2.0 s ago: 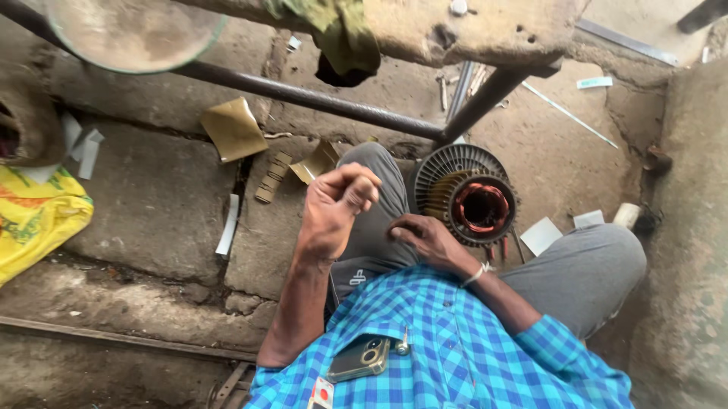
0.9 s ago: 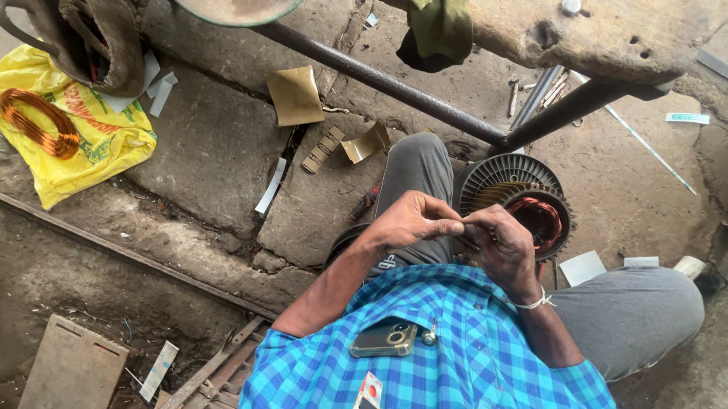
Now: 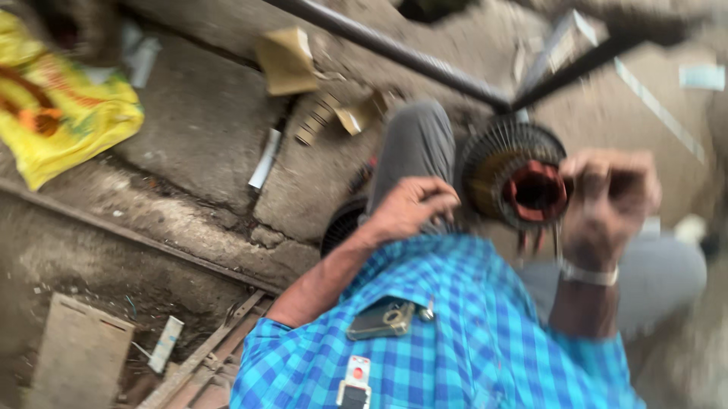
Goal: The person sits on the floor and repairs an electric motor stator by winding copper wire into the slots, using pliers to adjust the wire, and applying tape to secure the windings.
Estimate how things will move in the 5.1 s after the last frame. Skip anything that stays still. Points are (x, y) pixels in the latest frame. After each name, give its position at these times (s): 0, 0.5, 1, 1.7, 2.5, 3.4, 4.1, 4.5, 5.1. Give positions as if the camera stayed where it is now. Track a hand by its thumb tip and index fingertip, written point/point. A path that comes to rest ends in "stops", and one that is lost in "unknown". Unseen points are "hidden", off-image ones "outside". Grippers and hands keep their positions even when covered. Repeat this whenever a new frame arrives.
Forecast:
thin copper wire piece: (511, 182) (560, 179) (489, 188) (489, 191) (490, 194) (475, 200) (479, 193) hidden hidden
left hand: (455, 199)/(459, 202) (443, 207)/(446, 208) (436, 201)/(428, 176) (375, 139)/(359, 115) (438, 209)/(440, 209) (468, 203)/(469, 201) (471, 197)/(476, 192) (525, 223)/(530, 216) outside
right hand: (598, 156)/(594, 170) (632, 165)/(624, 161) (507, 185)/(509, 181) (533, 174)/(534, 170) (558, 179)/(553, 185) (489, 196)/(484, 188) (514, 184)/(504, 176) (521, 175)/(523, 168) (524, 179)/(524, 170)

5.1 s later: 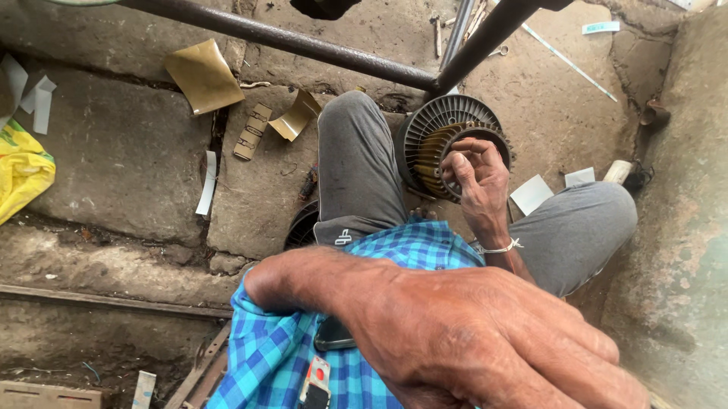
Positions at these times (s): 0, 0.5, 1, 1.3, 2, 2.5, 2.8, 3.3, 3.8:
thin copper wire piece: hidden hidden hidden hidden (504, 317) (513, 316) (405, 111) (399, 137) (445, 187)
left hand: outside outside outside outside (470, 253)/(486, 240) (450, 175)/(466, 151) (431, 155)/(432, 107) (367, 118)/(381, 114) (440, 192)/(442, 177)
right hand: (457, 156)/(456, 147) (454, 160)/(453, 150) (452, 160)/(452, 148) (445, 161)/(444, 150) (457, 144)/(460, 131) (489, 247)/(477, 229) (472, 151)/(476, 149) (473, 171)/(474, 169) (446, 194)/(452, 186)

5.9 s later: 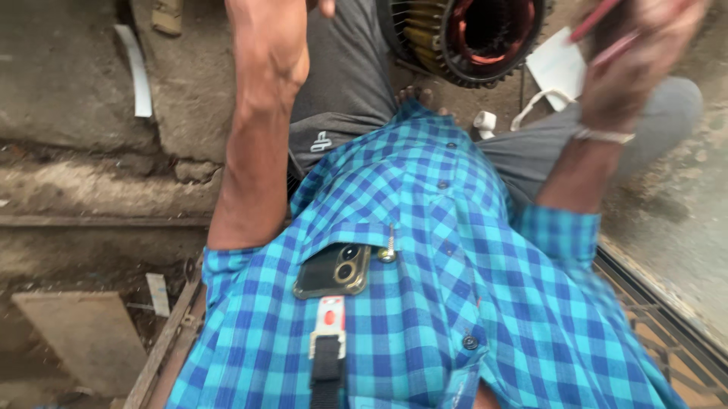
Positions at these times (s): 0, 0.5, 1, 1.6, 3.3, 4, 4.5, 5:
thin copper wire piece: hidden hidden (421, 7) (420, 7) outside hidden hidden outside
red-handled pliers: (609, 28) (467, 50) (447, 49) (443, 48) hidden hidden hidden hidden
right hand: (654, 9)/outside (452, 104)/(451, 83) (440, 97)/(443, 72) (430, 98)/(445, 68) outside (358, 78)/(359, 81) (356, 90)/(353, 94) outside

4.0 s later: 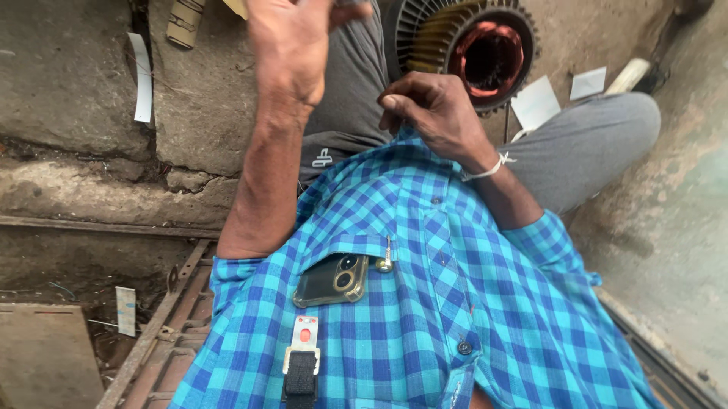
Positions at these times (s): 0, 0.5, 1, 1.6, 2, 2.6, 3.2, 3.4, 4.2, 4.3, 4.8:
thin copper wire piece: hidden hidden (434, 0) (444, 14) (444, 17) (446, 19) (420, 48) (417, 53) (420, 85) (418, 85) (416, 91)
left hand: outside outside (418, 13)/outside (434, 31)/(433, 20) (435, 27)/(430, 7) (436, 34)/(434, 23) (408, 51)/(405, 55) (407, 59)/(406, 61) (412, 90)/(409, 88) (412, 91)/(409, 82) (410, 94)/(409, 92)
right hand: (389, 95)/(387, 99) (385, 106)/(378, 111) (443, 22)/outside (462, 7)/(462, 5) (461, 7)/(461, 1) (458, 16)/outside (442, 70)/(437, 37) (439, 81)/(430, 48) (425, 102)/(435, 81) (428, 90)/(432, 79) (423, 106)/(430, 87)

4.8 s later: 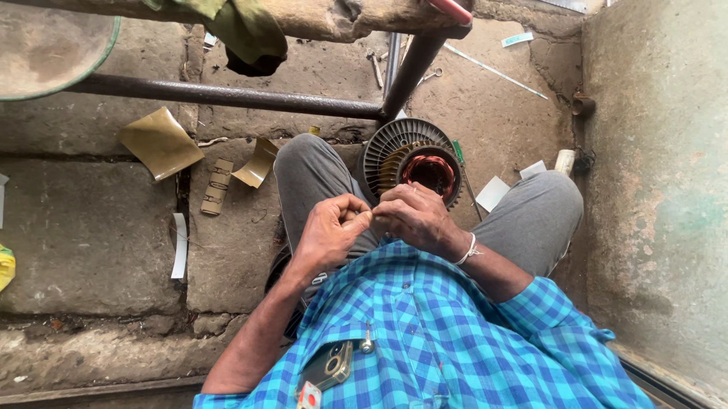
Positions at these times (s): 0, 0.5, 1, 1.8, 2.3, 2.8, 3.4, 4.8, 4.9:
thin copper wire piece: (372, 214) (373, 217) (374, 221) (373, 217) (377, 215) (381, 216) (383, 216) (366, 197) (359, 197)
left hand: (369, 216)/(369, 215) (367, 221)/(367, 219) (369, 225)/(367, 222) (371, 224)/(370, 224) (373, 220)/(372, 218) (377, 222)/(373, 216) (380, 224)/(375, 210) (364, 205)/(360, 196) (356, 204)/(353, 197)
right hand: (379, 223)/(379, 209) (379, 226)/(380, 213) (380, 224)/(378, 219) (378, 228)/(380, 218) (383, 224)/(386, 210) (387, 218)/(386, 216) (388, 217)/(386, 217) (370, 197)/(374, 196) (370, 181)/(375, 179)

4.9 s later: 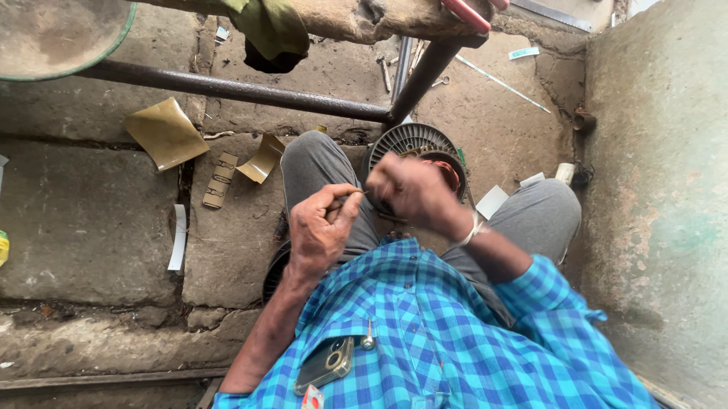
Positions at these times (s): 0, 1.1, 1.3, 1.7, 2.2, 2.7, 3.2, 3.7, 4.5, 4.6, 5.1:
thin copper wire piece: (363, 192) (345, 179) (349, 177) (351, 187) (350, 193) (344, 191) (350, 195) (345, 188) (354, 205) (355, 205) (354, 199)
red-handled pliers: (469, 13) (464, 112) (447, 161) (403, 181) (400, 200) (405, 187) (396, 192) (405, 198) (407, 225) (402, 223) (399, 203)
left hand: (359, 198)/(356, 191) (340, 181)/(336, 175) (340, 182)/(337, 178) (343, 190)/(343, 188) (345, 193)/(342, 192) (335, 192)/(337, 190) (344, 199)/(345, 198) (334, 191)/(336, 190) (352, 210)/(350, 200) (350, 206)/(349, 197) (351, 202)/(351, 196)
right hand: (374, 175)/(379, 174) (453, 154)/(445, 157) (441, 179)/(438, 182) (420, 197)/(424, 174) (421, 213)/(431, 201) (431, 205)/(430, 187) (423, 208)/(436, 194) (430, 221)/(425, 202) (429, 239)/(423, 227) (428, 250)/(413, 236) (422, 216)/(424, 179)

